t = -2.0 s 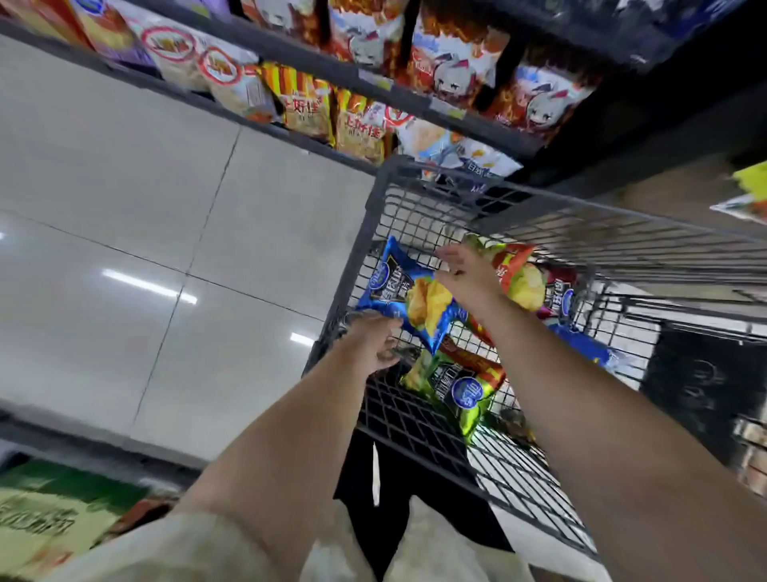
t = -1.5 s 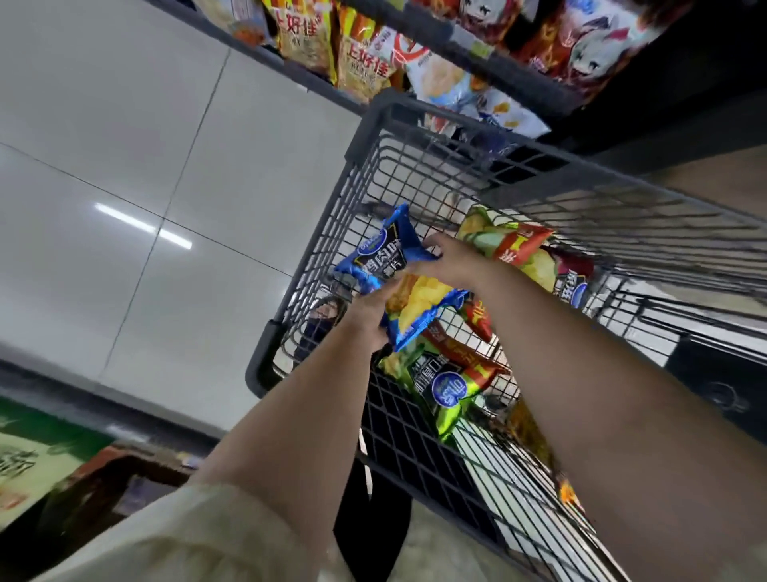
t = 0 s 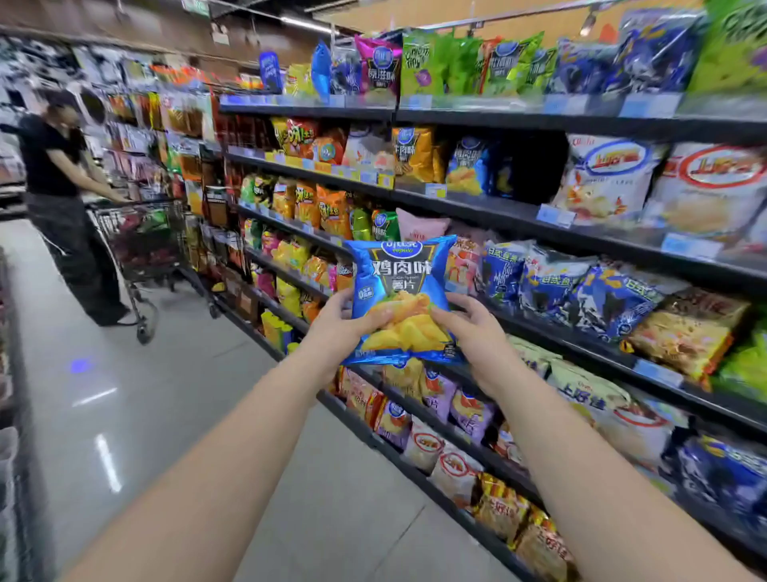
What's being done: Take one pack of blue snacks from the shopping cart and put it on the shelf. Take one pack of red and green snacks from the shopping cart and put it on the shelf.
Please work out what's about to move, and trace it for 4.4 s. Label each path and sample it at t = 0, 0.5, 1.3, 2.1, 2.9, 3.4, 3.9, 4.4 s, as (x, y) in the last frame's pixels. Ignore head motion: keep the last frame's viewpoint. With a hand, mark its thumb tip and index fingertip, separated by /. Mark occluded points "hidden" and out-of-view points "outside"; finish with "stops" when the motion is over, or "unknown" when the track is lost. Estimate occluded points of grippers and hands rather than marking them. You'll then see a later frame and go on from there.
blue chicken-flavor chip bag: (401, 300) (437, 199) (454, 153) (454, 158) (451, 157) hidden hidden hidden
left hand: (394, 311)/(366, 290) (431, 194)/(414, 195) (447, 165)/(444, 139) (445, 174)/(445, 152) (498, 194)/(512, 182) (647, 376)/(671, 370) outside outside
right hand: (428, 310)/(438, 297) (448, 200)/(466, 193) (459, 167)/(481, 147) (460, 174)/(477, 158) (518, 207)/(529, 191) (671, 437)/(707, 422) outside outside

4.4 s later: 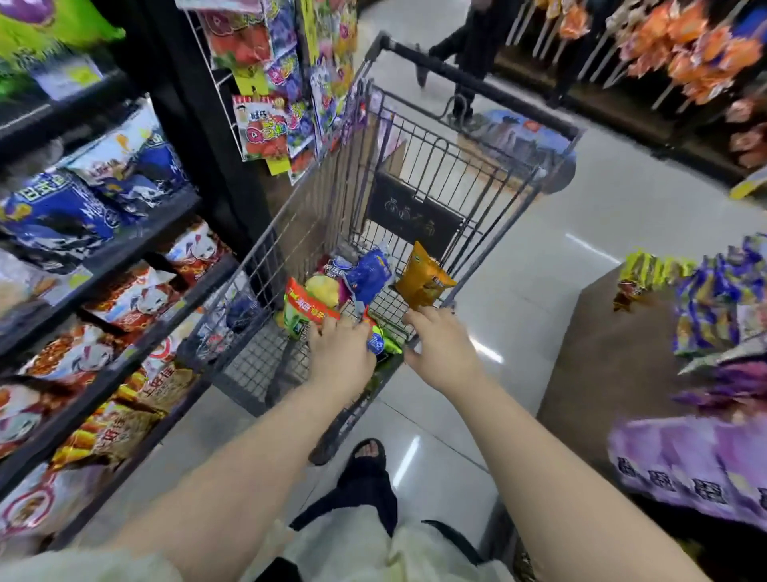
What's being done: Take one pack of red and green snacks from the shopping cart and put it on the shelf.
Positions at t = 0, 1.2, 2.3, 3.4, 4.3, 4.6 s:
red and green cucumber chip bag: (381, 342) (375, 356) (336, 286) (237, 502) hidden hidden
left hand: (367, 349)/(363, 335) (354, 342)/(345, 355) (345, 323)/(310, 305) (310, 492)/(259, 530) unknown
right hand: (405, 348)/(406, 321) (369, 348)/(373, 333) (333, 265)/(291, 263) (301, 449)/(247, 436) unknown

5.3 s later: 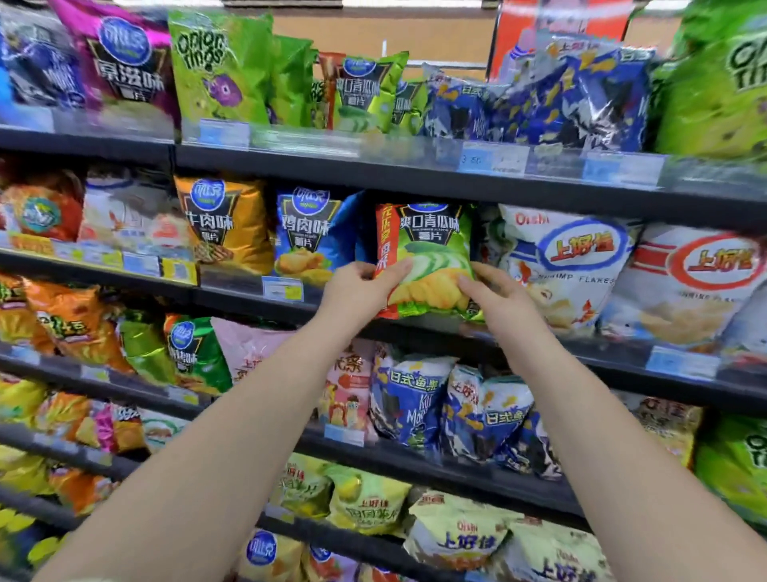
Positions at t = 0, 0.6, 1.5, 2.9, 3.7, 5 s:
red and green cucumber chip bag: (425, 260) (417, 246) (416, 248) (357, 272) (344, 67) (334, 86)
left hand: (408, 255)/(387, 270) (411, 251)/(397, 254) (397, 255)/(379, 245) (317, 300)/(328, 261) (325, 78)/(315, 66) (360, 84)/(370, 54)
right hand: (459, 275)/(465, 264) (439, 252)/(451, 245) (413, 267)/(452, 259) (362, 315)/(407, 281) (347, 85)/(378, 78) (401, 110)/(412, 72)

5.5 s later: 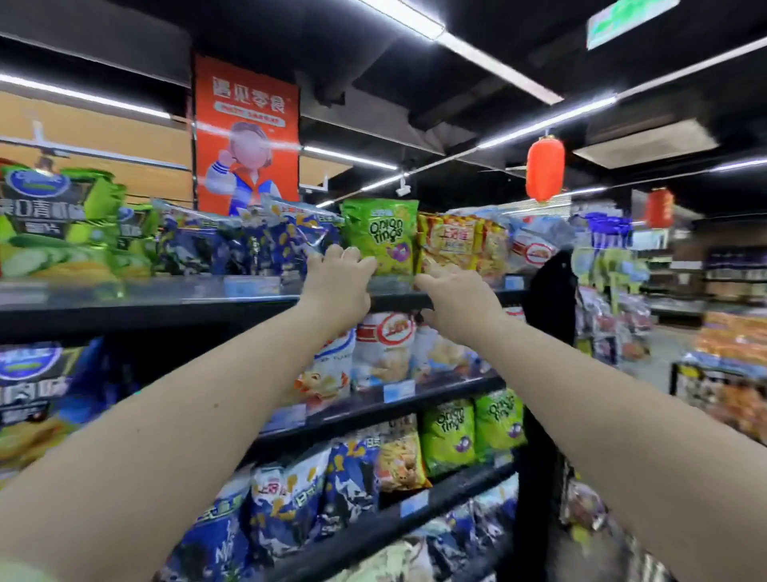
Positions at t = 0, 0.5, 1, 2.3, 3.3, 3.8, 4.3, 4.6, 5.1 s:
left hand: (362, 292)/(366, 269) outside outside outside outside outside outside outside outside
right hand: (423, 310)/(419, 286) outside outside outside outside outside outside outside outside

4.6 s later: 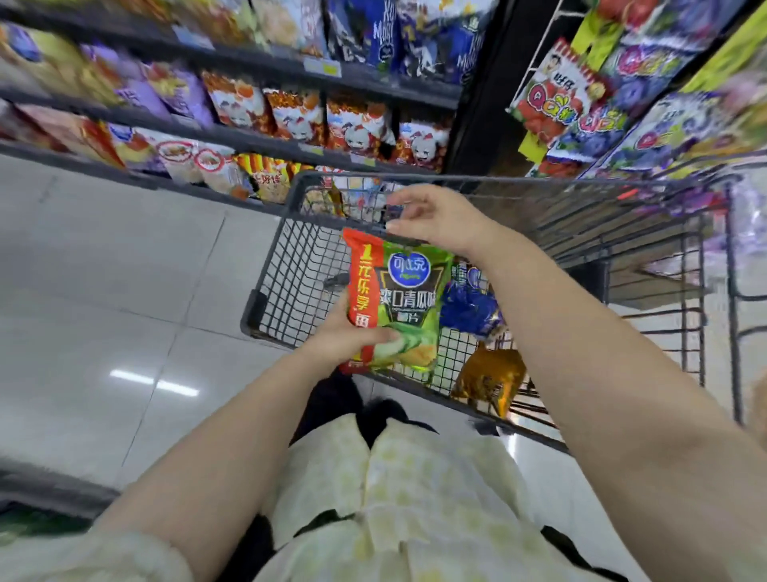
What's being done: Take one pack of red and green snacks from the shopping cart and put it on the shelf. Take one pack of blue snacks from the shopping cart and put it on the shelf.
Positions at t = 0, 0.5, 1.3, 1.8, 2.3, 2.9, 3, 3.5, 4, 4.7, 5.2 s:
red and green cucumber chip bag: (395, 302) (241, 280) outside hidden hidden hidden hidden hidden hidden hidden hidden
left hand: (399, 340)/(375, 294) (235, 303)/(229, 288) outside unknown
right hand: (383, 227)/(385, 208) (264, 302)/(277, 259) outside unknown

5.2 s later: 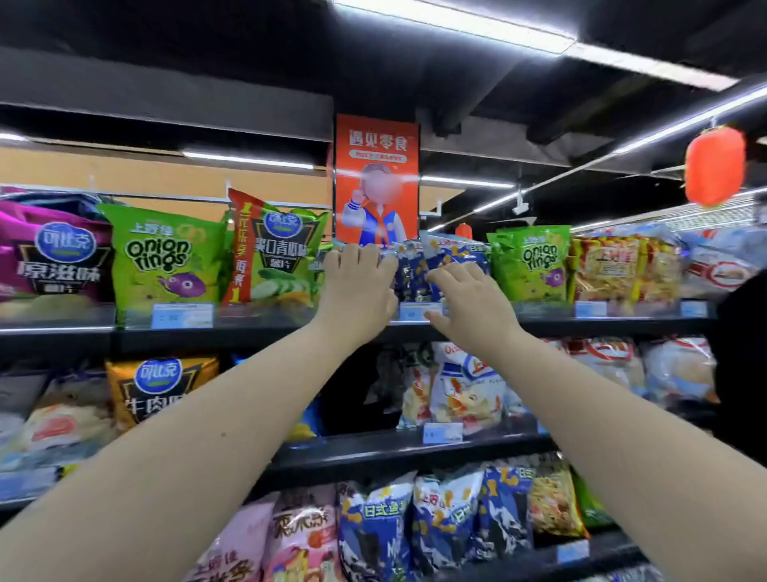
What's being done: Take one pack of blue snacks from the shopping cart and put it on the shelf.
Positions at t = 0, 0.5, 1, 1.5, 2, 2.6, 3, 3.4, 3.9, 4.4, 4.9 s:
left hand: (387, 293)/(383, 265) outside outside outside outside outside outside outside outside outside outside
right hand: (426, 312)/(429, 275) outside outside outside outside outside outside outside outside outside outside

